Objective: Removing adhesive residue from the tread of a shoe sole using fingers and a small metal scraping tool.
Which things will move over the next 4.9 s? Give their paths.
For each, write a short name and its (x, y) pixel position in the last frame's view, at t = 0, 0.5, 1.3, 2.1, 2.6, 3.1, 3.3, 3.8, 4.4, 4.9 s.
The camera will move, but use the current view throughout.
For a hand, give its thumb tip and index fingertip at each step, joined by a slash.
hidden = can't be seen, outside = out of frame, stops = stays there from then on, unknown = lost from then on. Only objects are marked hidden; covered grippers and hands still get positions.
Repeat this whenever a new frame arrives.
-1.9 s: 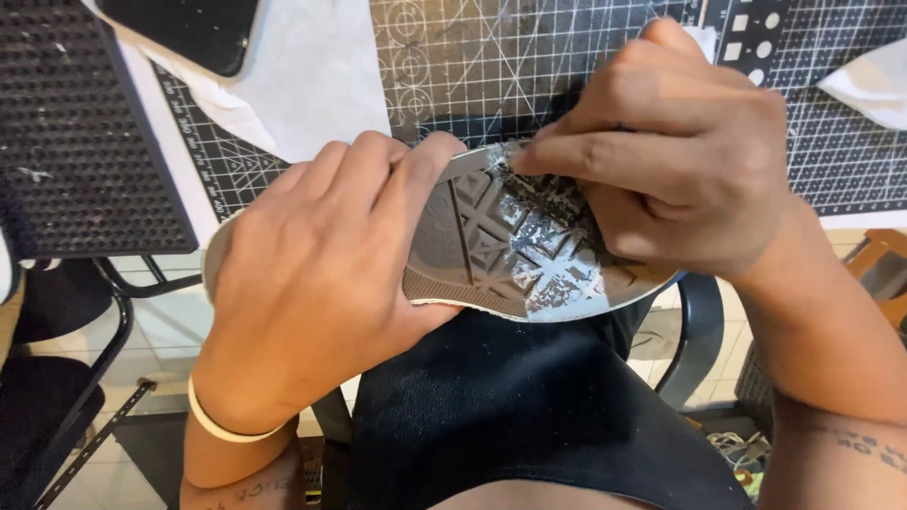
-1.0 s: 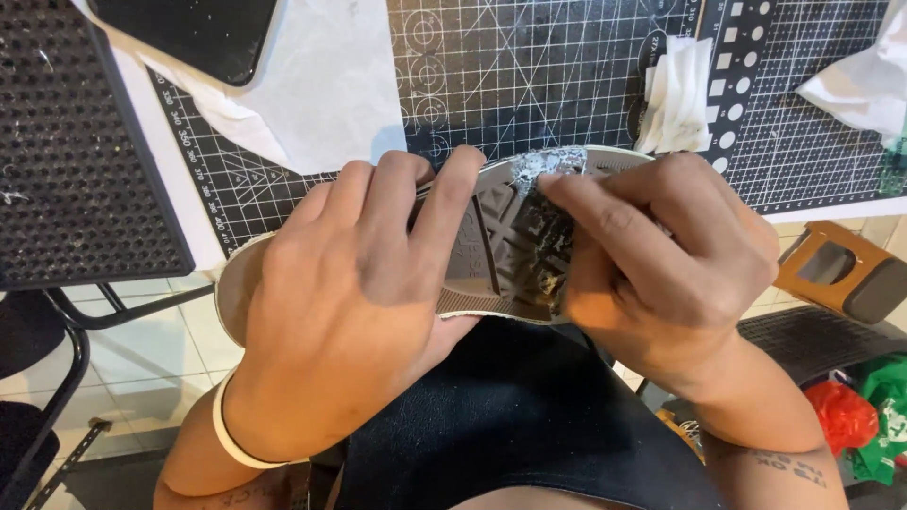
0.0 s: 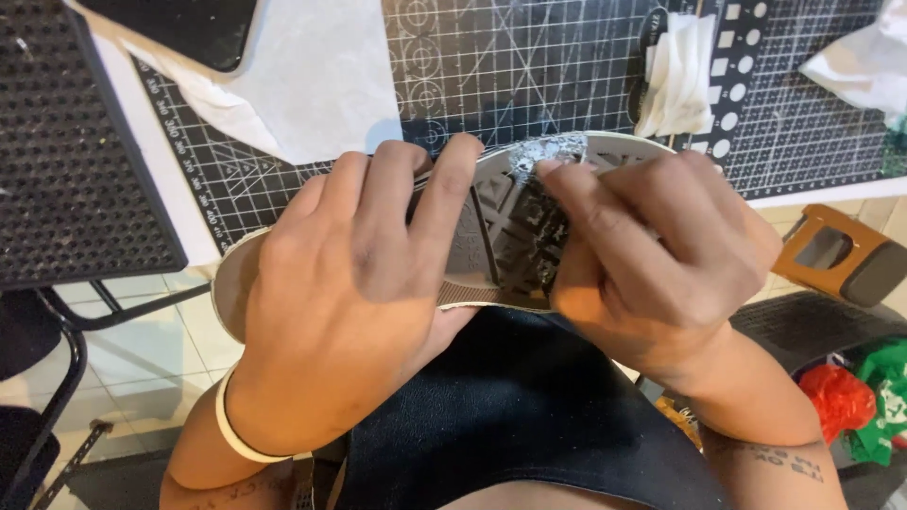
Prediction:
sneaker with brown tread sole: (465, 231) (460, 229) (464, 231) (470, 228) (468, 230) (475, 226) (484, 227) (477, 228) (475, 231) (485, 238)
left hand: (458, 267)/(461, 143) (458, 272)/(453, 143) (478, 291)/(457, 147) (487, 308)/(468, 144) (496, 303)/(465, 136) (496, 308)/(466, 150) (509, 297)/(475, 138) (498, 298)/(471, 143) (497, 310)/(469, 145) (523, 326)/(475, 146)
right hand: (588, 153)/(551, 171) (550, 186)/(534, 187) (568, 259)/(545, 182) (629, 150)/(560, 195) (614, 112)/(548, 134) (664, 145)/(591, 168) (647, 113)/(579, 161) (609, 153)/(596, 150) (627, 156)/(575, 204) (628, 252)/(624, 112)

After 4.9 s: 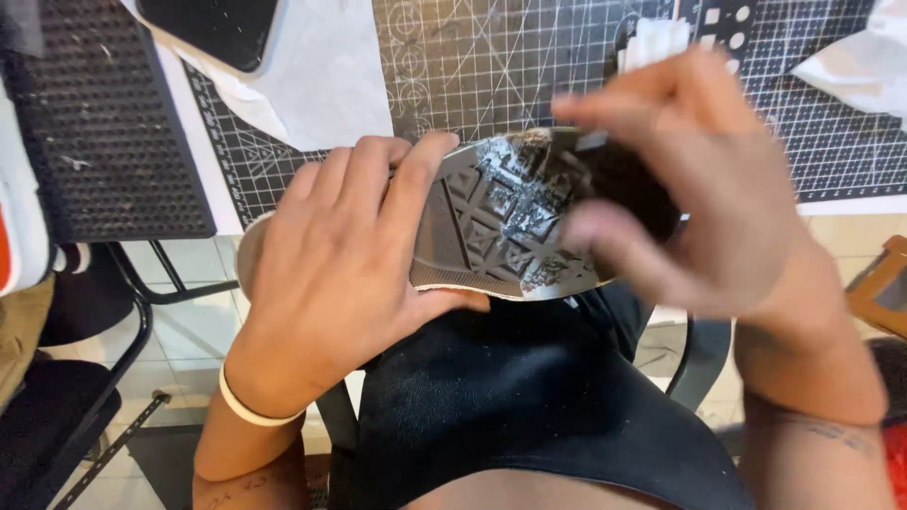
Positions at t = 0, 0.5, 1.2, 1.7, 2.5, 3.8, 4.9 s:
sneaker with brown tread sole: (453, 224) (496, 268) (485, 283) (464, 251) (454, 252) (449, 234) (445, 228)
thin metal scraping tool: (592, 140) (637, 181) (656, 200) (879, 298) (751, 265) (554, 241) (556, 221)
left hand: (493, 312)/(440, 139) (545, 224)/(526, 210) (375, 283)/(326, 303) (477, 290)/(445, 218) (425, 247)/(528, 234) (457, 259)/(455, 272) (445, 229)/(447, 259)
right hand: (561, 235)/(564, 110) (559, 289)/(610, 143) (565, 294)/(620, 170) (797, 229)/(799, 231) (770, 256)/(777, 263) (617, 263)/(565, 240) (622, 251)/(573, 225)

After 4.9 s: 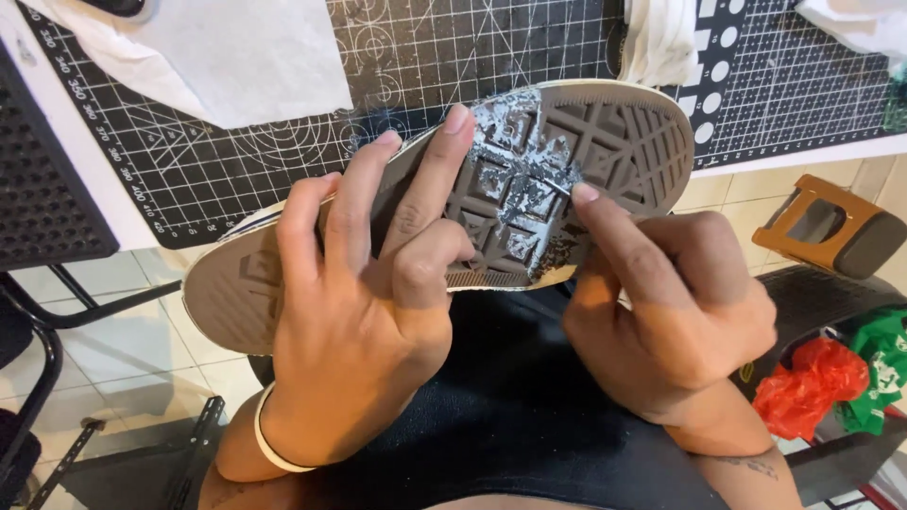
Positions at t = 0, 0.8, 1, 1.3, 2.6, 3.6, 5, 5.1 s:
thin metal scraping tool: (561, 188) (543, 213) (581, 218) (581, 215) (538, 210) (533, 213) (525, 196) (525, 195)
left hand: (443, 213)/(448, 253) (411, 211)/(445, 252) (422, 208)/(444, 250) (427, 208)/(442, 246) (421, 210)/(444, 250) (422, 205)/(445, 247) (382, 224)/(443, 234) (383, 224)/(439, 231)
right hand: (638, 216)/(587, 192) (608, 198)/(558, 207) (612, 202)/(549, 210) (586, 199)/(536, 203) (604, 210)/(554, 207) (591, 210)/(554, 215) (569, 185)/(544, 200) (587, 182)/(542, 196)

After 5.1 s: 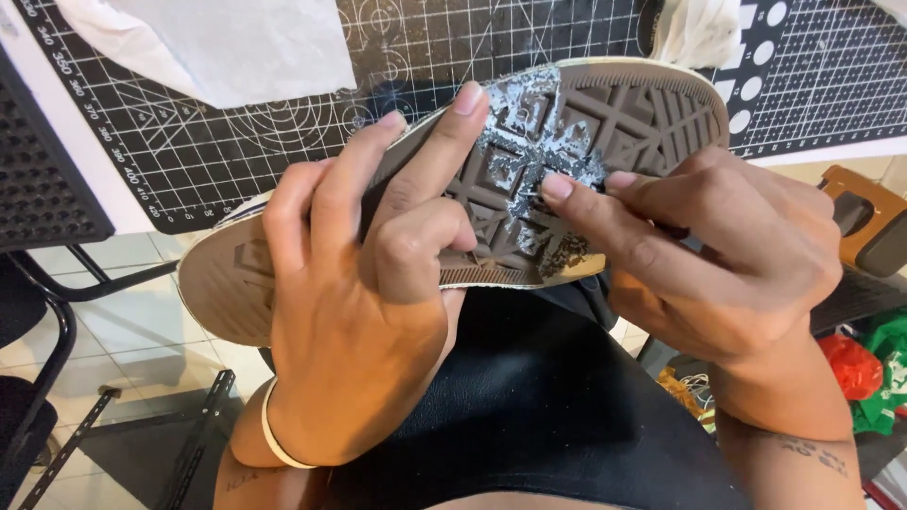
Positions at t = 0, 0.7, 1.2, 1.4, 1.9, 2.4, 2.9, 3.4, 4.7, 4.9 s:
sneaker with brown tread sole: (453, 195) (465, 193) (497, 234) (514, 247) (552, 256) (528, 249) (521, 249) (525, 252) (538, 231) (525, 240)
thin metal scraping tool: (539, 195) (551, 203) (566, 173) (602, 148) (662, 120) (667, 99) stops
left hand: (386, 222)/(444, 234) (392, 216)/(455, 233) (563, 242)/(536, 252) (564, 241)/(559, 256) (571, 236)/(562, 246) (513, 227)/(539, 268) (571, 247)/(563, 256) (553, 223)/(546, 246) (587, 234)/(549, 222) (554, 238)/(525, 253)
right hand: (607, 184)/(557, 197) (591, 192)/(571, 201) (682, 189)/(596, 161) (688, 150)/(638, 134) (719, 137)/(711, 114) (724, 126)/(713, 94) (716, 122)/(705, 89) (718, 125)/(707, 93) (719, 116)/(712, 88) (720, 124)/(714, 90)

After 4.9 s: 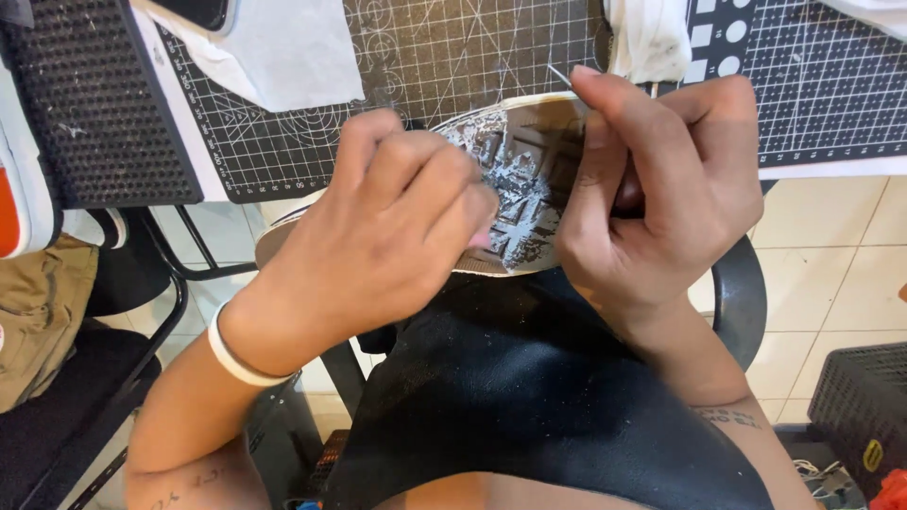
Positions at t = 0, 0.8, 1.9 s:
sneaker with brown tread sole: (453, 195) (438, 181) (456, 164)
thin metal scraping tool: (561, 76) (559, 153) (555, 156)
left hand: (478, 195)/(464, 212) (451, 161)/(466, 112) (498, 248)/(475, 112)
right hand: (619, 104)/(592, 71) (618, 167)/(585, 147) (630, 104)/(576, 134)

